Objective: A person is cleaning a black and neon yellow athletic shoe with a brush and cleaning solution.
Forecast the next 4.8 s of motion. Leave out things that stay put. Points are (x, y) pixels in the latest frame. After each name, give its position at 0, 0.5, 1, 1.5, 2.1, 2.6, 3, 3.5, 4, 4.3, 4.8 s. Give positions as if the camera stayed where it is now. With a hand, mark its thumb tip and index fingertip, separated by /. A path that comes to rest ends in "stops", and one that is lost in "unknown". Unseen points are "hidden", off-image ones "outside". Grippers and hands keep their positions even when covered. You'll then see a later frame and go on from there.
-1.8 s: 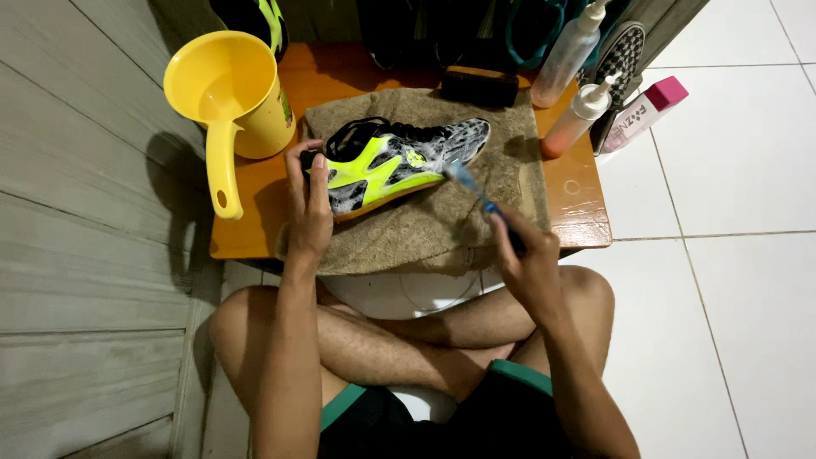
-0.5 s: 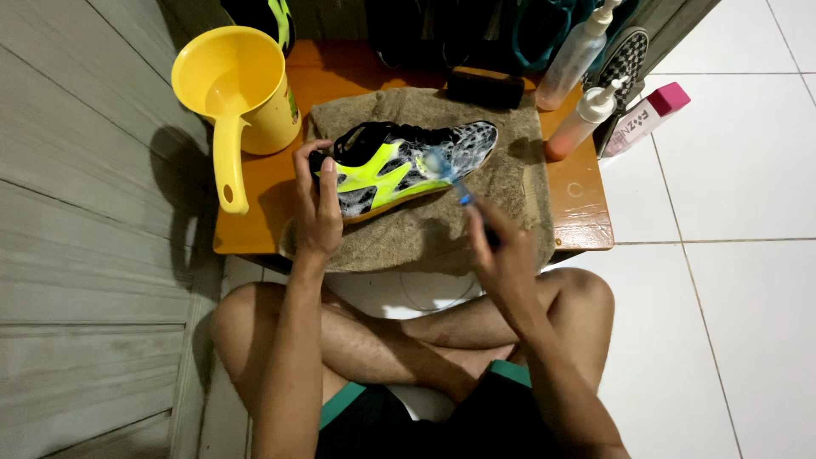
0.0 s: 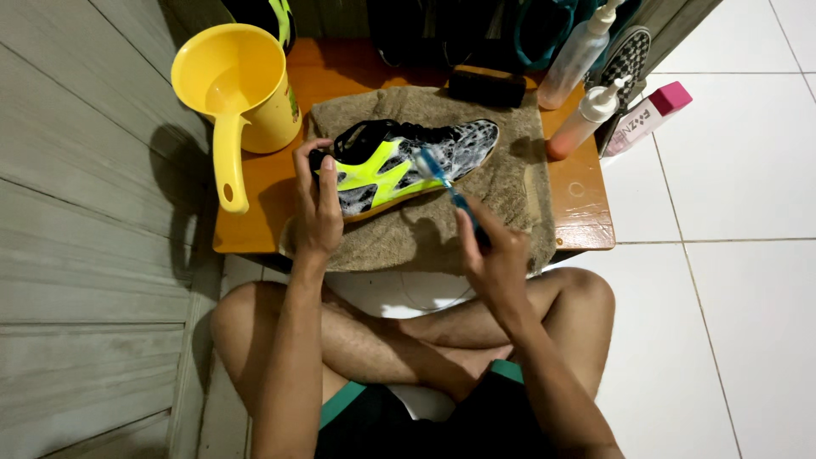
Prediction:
blue toothbrush: (454, 194) (428, 205) (430, 191) (468, 204) (480, 212) (522, 176) (500, 167) (501, 158) (527, 156) (525, 174) (528, 168)
right hand: (453, 216)/(453, 204) (432, 223)/(429, 210) (439, 205)/(432, 195) (472, 225)/(467, 208) (487, 228)/(486, 212) (522, 190)/(516, 183) (502, 174)/(499, 175) (497, 170)/(494, 169) (530, 166)/(521, 167) (526, 184)/(520, 183) (527, 179)/(521, 179)

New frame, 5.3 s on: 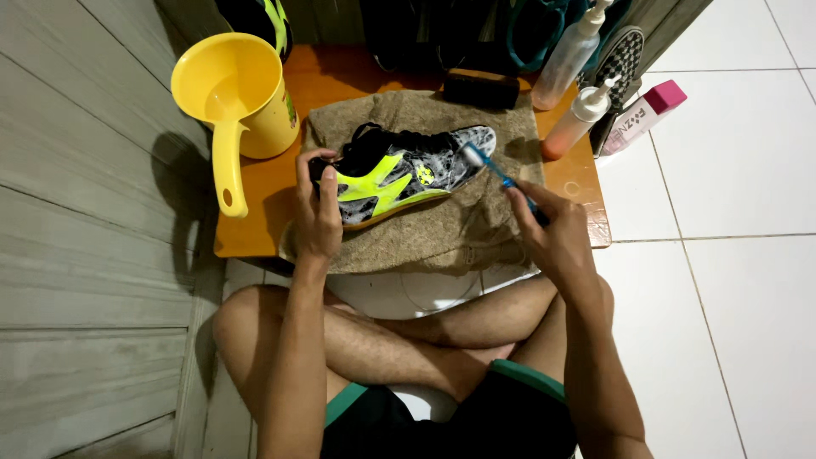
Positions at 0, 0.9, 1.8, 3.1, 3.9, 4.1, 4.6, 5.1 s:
blue toothbrush: (506, 181) (495, 194) (458, 197) (394, 200) (387, 210) (377, 193) (374, 226) (411, 221)
left hand: (328, 169)/(334, 158) (323, 160)/(327, 142) (322, 165)/(329, 145) (310, 166)/(328, 145) (313, 167)/(332, 152) stops
right hand: (506, 194)/(505, 189) (491, 210)/(485, 202) (457, 214)/(449, 206) (397, 225)/(397, 212) (404, 230)/(401, 219) (391, 221)/(388, 211) (387, 244)/(382, 232) (423, 238)/(416, 227)

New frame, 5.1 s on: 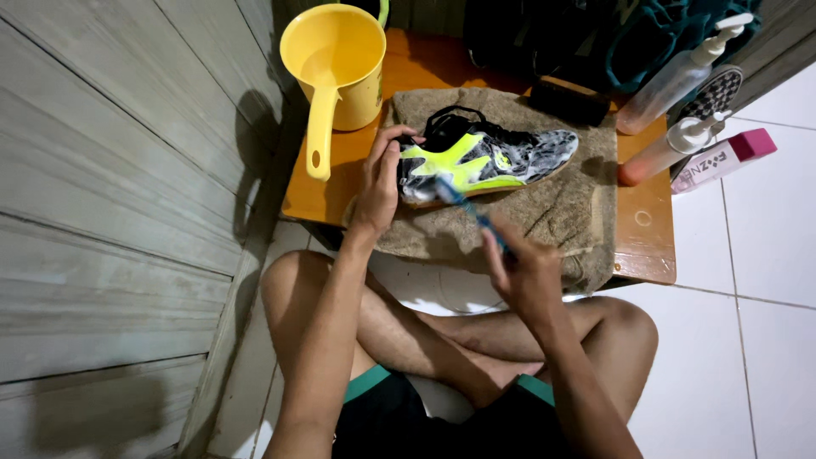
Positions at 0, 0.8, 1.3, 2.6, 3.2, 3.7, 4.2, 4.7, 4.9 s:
blue toothbrush: (478, 217) (509, 190) (518, 195) (505, 193) (521, 206) (561, 208) (537, 210) (522, 206) (513, 207)
right hand: (487, 236)/(481, 223) (508, 213)/(504, 206) (512, 222)/(505, 213) (497, 217)/(497, 207) (519, 225)/(514, 220) (555, 229)/(551, 218) (527, 231)/(527, 216) (524, 225)/(523, 211) (498, 231)/(500, 210)

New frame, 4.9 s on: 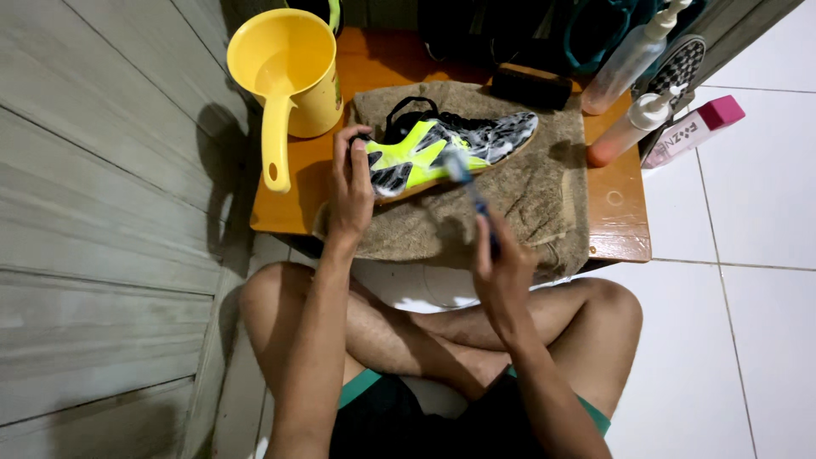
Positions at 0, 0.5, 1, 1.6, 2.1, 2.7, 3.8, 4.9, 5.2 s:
blue toothbrush: (477, 203) (480, 204) (541, 193) (542, 182) (545, 177) (558, 172) (535, 193) (540, 188) (544, 184)
left hand: (365, 150)/(378, 137) (366, 150)/(378, 137) (363, 151)/(375, 138) (377, 158)/(381, 142) (378, 158)/(378, 143) (376, 156)/(377, 144) (373, 147)/(374, 135) (379, 154)/(368, 131) (383, 160)/(376, 134)
right hand: (465, 227)/(465, 207) (482, 223)/(480, 208) (534, 212)/(536, 201) (544, 193)/(547, 187) (547, 190)/(550, 183) (553, 186)/(552, 183) (542, 205)/(542, 190) (551, 200)/(555, 190) (542, 197)/(549, 185)

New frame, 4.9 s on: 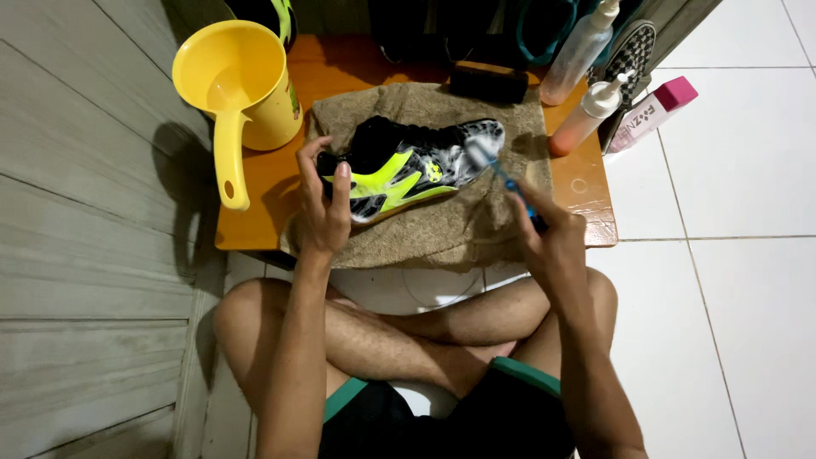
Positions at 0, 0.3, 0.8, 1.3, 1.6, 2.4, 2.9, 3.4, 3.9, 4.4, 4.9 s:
blue toothbrush: (507, 182) (511, 178) (508, 154) (506, 155) (515, 146) (526, 137) (534, 156) (536, 178) (523, 177) (513, 147) (511, 168)
left hand: (342, 162)/(330, 140) (346, 168)/(338, 142) (345, 172)/(343, 148) (348, 173)/(345, 150) (346, 171)/(345, 147) (346, 170)/(345, 148) (346, 173)/(344, 152) (343, 169)/(340, 149) (341, 165)/(340, 144) (343, 167)/(341, 148) (339, 162)/(337, 142)
right hand: (519, 193)/(522, 183) (510, 191)/(516, 178) (506, 164)/(509, 155) (509, 168)/(513, 157) (516, 157)/(514, 153) (523, 148)/(524, 138) (533, 168)/(533, 161) (534, 184)/(539, 180) (521, 185)/(524, 179) (516, 153)/(514, 147) (514, 176)/(514, 169)

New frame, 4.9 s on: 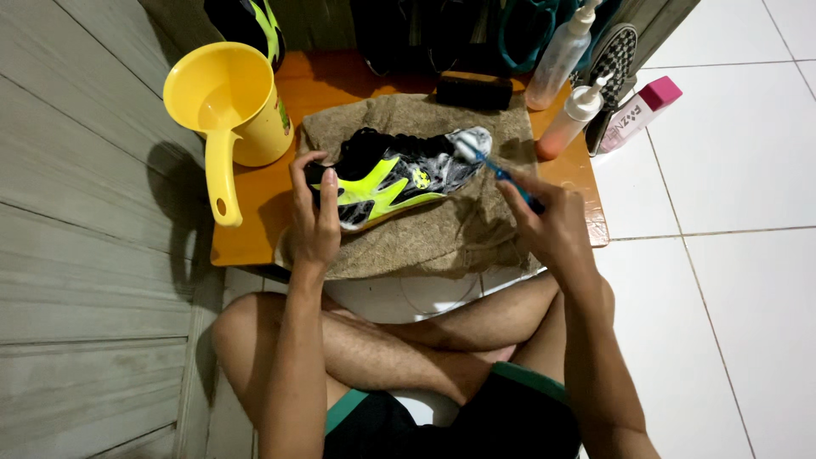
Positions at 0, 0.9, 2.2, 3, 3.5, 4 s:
blue toothbrush: (500, 173) (499, 193) (443, 207) (454, 205) (436, 189) (448, 199)
right hand: (503, 181)/(502, 174) (490, 214)/(492, 199) (442, 232)/(442, 213) (461, 220)/(454, 211) (446, 204)/(442, 189) (449, 217)/(446, 203)

